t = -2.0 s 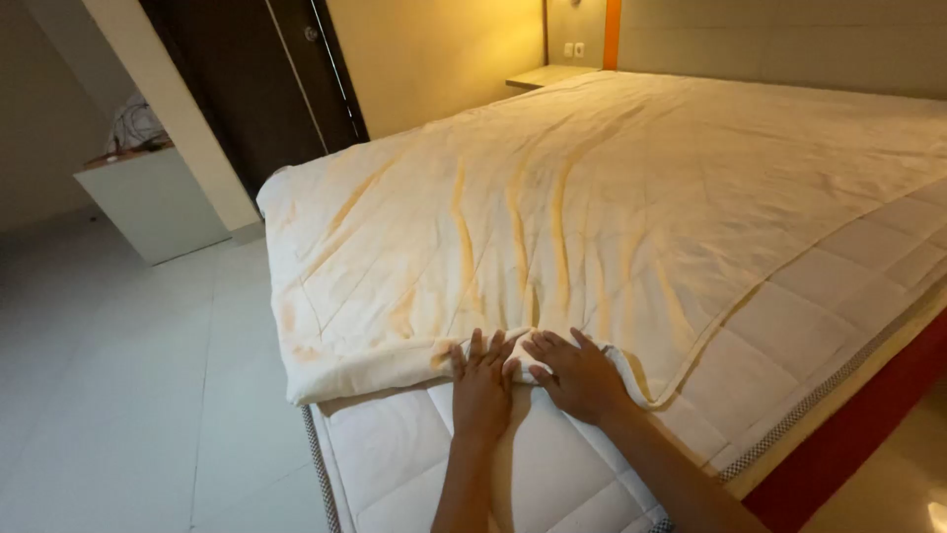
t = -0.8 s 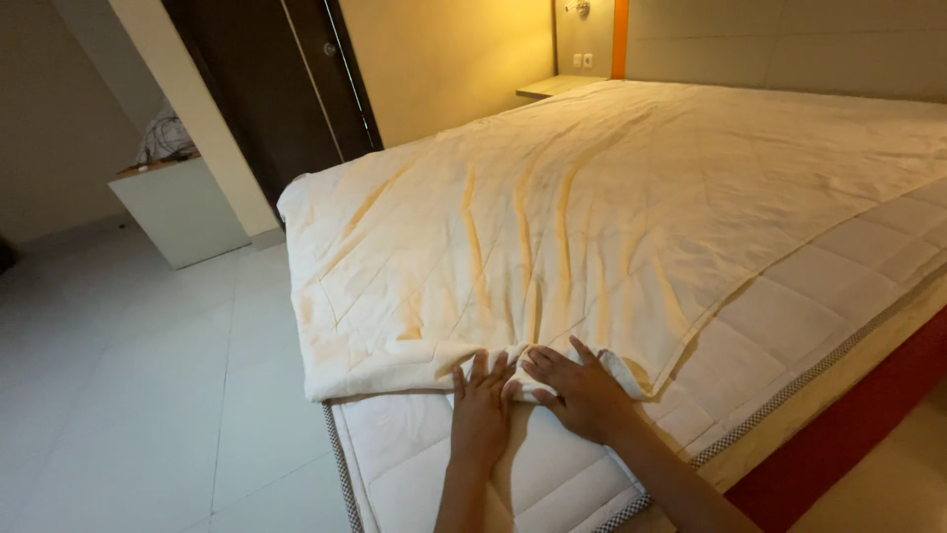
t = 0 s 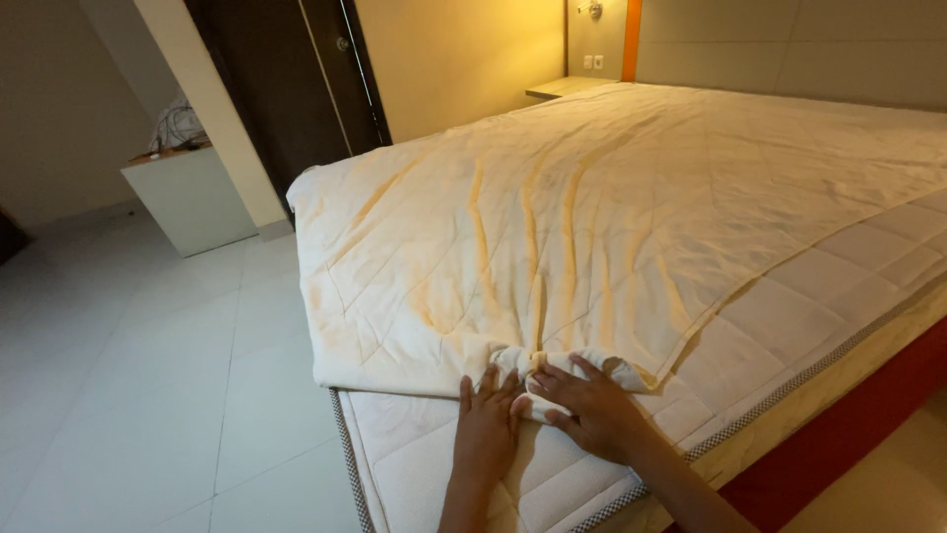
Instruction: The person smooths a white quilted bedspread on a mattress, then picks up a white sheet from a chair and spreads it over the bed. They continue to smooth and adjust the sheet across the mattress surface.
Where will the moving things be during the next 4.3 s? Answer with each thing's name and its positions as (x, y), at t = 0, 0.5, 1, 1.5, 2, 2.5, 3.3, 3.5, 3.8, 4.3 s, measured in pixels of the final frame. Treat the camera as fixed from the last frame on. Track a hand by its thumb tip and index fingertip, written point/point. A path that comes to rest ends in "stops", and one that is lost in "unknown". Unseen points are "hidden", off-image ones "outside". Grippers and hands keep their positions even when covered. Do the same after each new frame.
left hand: (523, 399)/(520, 379) (524, 411)/(525, 393) (524, 387)/(501, 351) (526, 395)/(502, 351) (527, 406)/(504, 360) (526, 397)/(501, 342) (525, 418)/(506, 356) (533, 373)/(505, 344) (557, 387)/(521, 347) (546, 402)/(530, 364)
right hand: (545, 414)/(531, 384) (554, 423)/(539, 383) (542, 392)/(544, 348) (542, 404)/(547, 356) (541, 414)/(542, 364) (535, 405)/(531, 351) (537, 426)/(536, 372) (541, 407)/(541, 361) (562, 389)/(563, 351) (557, 415)/(559, 364)

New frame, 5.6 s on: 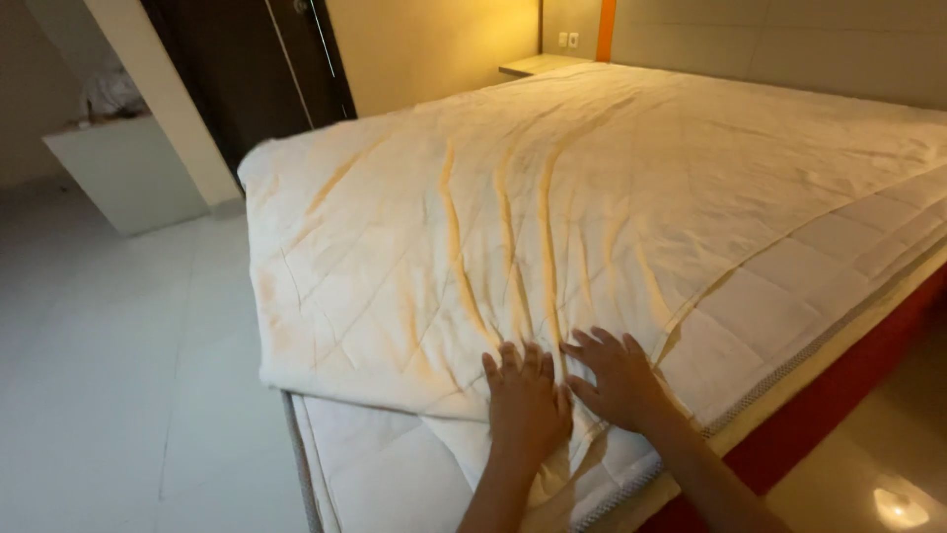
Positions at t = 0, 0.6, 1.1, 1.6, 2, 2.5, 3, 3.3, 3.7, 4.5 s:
white quilted bedspread: (545, 190) (539, 187) (539, 196) (532, 189) (525, 198) (523, 196) (532, 197) (517, 196) (521, 195) (525, 187)
left hand: (564, 386)/(544, 351) (563, 394)/(552, 364) (528, 383)/(529, 355) (438, 393)/(424, 363) (438, 406)/(418, 367) (428, 418)/(410, 377) (385, 412)/(383, 381) (335, 399)/(321, 372) (331, 400)/(314, 371) (331, 392)/(309, 369)
right hand: (572, 382)/(566, 345) (572, 392)/(569, 349) (545, 380)/(563, 340) (488, 390)/(485, 358) (474, 407)/(480, 361) (473, 421)/(472, 370) (479, 463)/(481, 403) (449, 527)/(459, 430) (404, 469)/(411, 399) (416, 455)/(411, 413)

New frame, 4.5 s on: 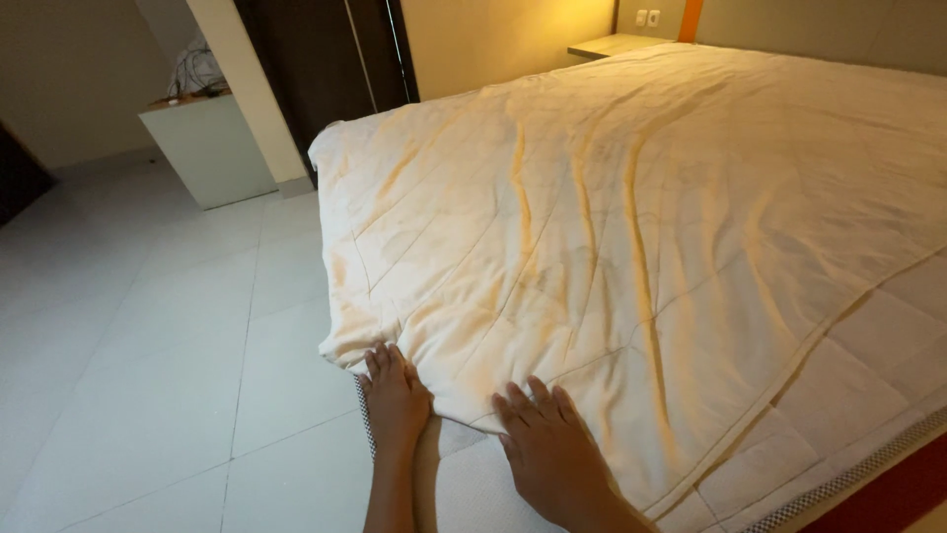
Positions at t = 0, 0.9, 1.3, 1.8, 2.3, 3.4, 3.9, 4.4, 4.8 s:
white quilted bedspread: (629, 178) (629, 187) (646, 163) (615, 189) (616, 188) (615, 191) (603, 186) (603, 170) (590, 181)
left hand: (410, 369)/(390, 346) (413, 353)/(399, 311) (422, 332)/(411, 296) (461, 285)/(450, 251) (506, 255)/(499, 227) (525, 257)/(499, 237) (536, 273)/(503, 254) (532, 290)/(510, 271) (523, 298)/(510, 281)
right hand: (502, 440)/(498, 398) (549, 403)/(512, 368) (551, 386)/(521, 350) (582, 341)/(559, 304) (606, 302)/(584, 273) (616, 288)/(604, 264) (578, 326)/(575, 293) (580, 334)/(562, 309) (552, 330)/(555, 321)

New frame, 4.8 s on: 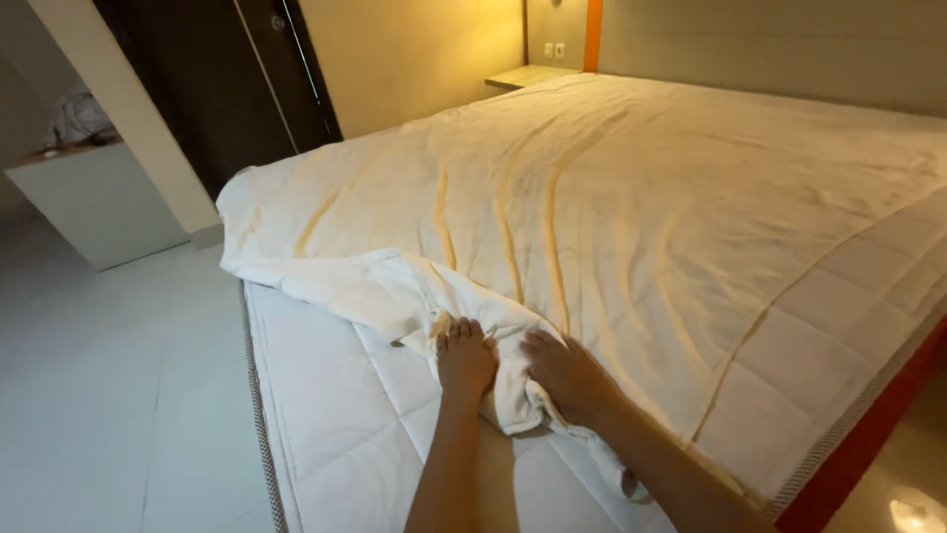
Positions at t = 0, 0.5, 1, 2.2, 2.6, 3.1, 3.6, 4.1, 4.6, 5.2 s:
white quilted bedspread: (550, 201) (551, 210) (540, 208) (535, 234) (542, 258) (554, 253) (553, 258) (565, 250) (574, 255) (581, 264)
left hand: (490, 340)/(472, 322) (476, 357)/(466, 344) (460, 371)/(445, 353) (437, 449)/(428, 430) (437, 441)/(424, 418) (447, 435)/(429, 415) (447, 433)/(434, 414) (457, 451)/(447, 432) (430, 490)/(419, 458) (423, 497)/(414, 469)
right hand: (528, 380)/(531, 368) (527, 383)/(516, 369) (524, 389)/(492, 366) (503, 460)/(462, 433) (498, 451)/(467, 424) (512, 451)/(479, 426) (502, 451)/(480, 423) (517, 473)/(491, 451) (496, 506)/(479, 487) outside/(468, 503)

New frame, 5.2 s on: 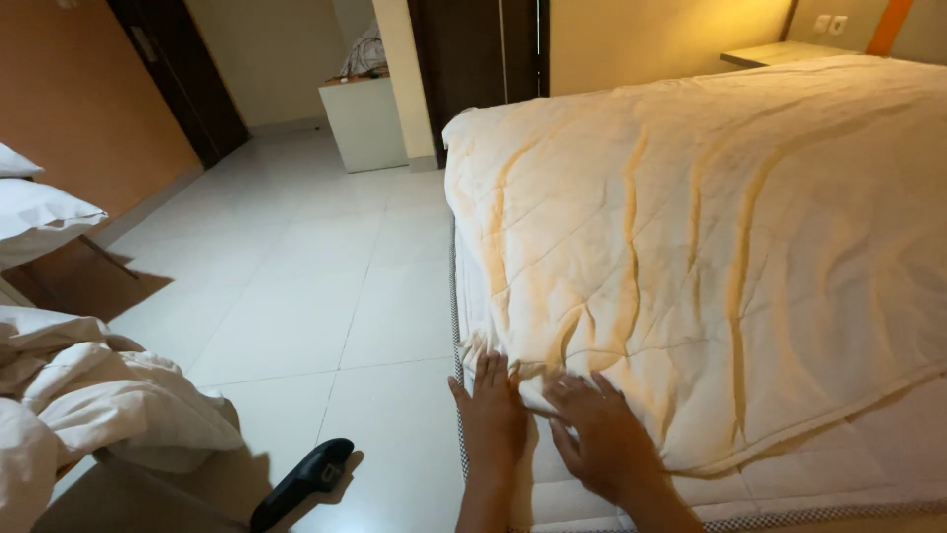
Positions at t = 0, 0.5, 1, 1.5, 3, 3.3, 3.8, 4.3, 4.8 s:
white quilted bedspread: (737, 207) (728, 197) (743, 215) (742, 207) (726, 194) (736, 199) (755, 194) (788, 193) (793, 182)
left hand: (508, 388)/(507, 366) (502, 379)/(494, 363) (521, 379)/(505, 353) (552, 383)/(537, 357) (516, 414)/(500, 376) (522, 413)/(485, 373) (543, 359)/(527, 321) (639, 342)/(640, 311) (686, 362)/(684, 356)
right hand: (555, 422)/(546, 389) (606, 400)/(608, 366) (601, 395)/(605, 370) (603, 406)/(601, 376) (566, 484)/(570, 429) (563, 498)/(568, 427) (598, 443)/(600, 402) (694, 428)/(697, 405) (725, 438)/(732, 404)

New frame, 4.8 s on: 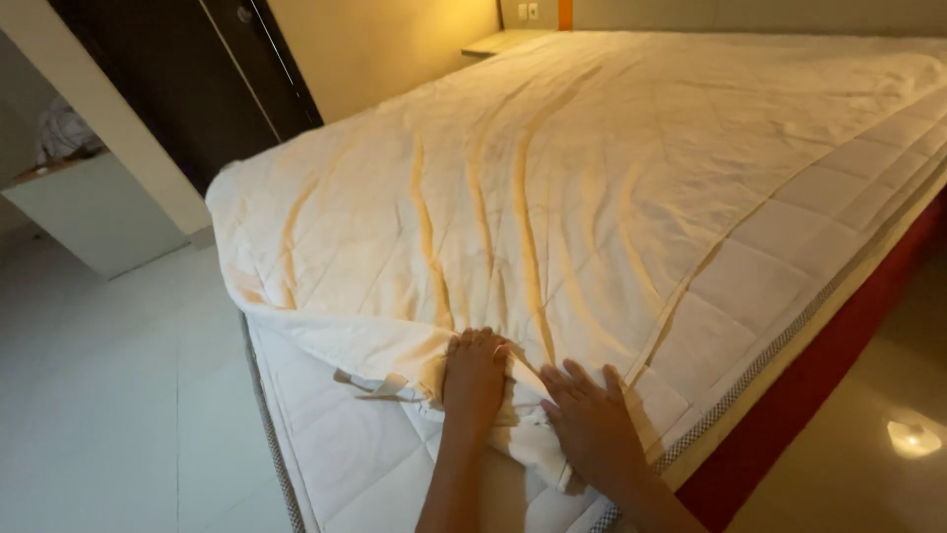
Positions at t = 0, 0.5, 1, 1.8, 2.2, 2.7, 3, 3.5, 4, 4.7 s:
white quilted bedspread: (524, 169) (528, 181) (519, 196) (498, 227) (519, 232) (517, 252) (514, 255) (511, 247) (521, 252) (521, 260)
left hand: (504, 349)/(502, 341) (507, 355)/(502, 343) (446, 415)/(423, 380) (381, 487)/(381, 454) (365, 496)/(362, 469) (367, 496)/(373, 472) (368, 509)/(361, 483) (384, 509)/(384, 477) (381, 522)/(377, 489) (398, 521)/(406, 494)
right hand: (549, 407)/(546, 373) (527, 411)/(522, 382) (513, 423)/(523, 381) (458, 436)/(439, 414) (424, 502)/(415, 454) (434, 472)/(428, 449) (424, 507)/(421, 462) (428, 496)/(420, 459) outside/(426, 470) outside/(440, 490)

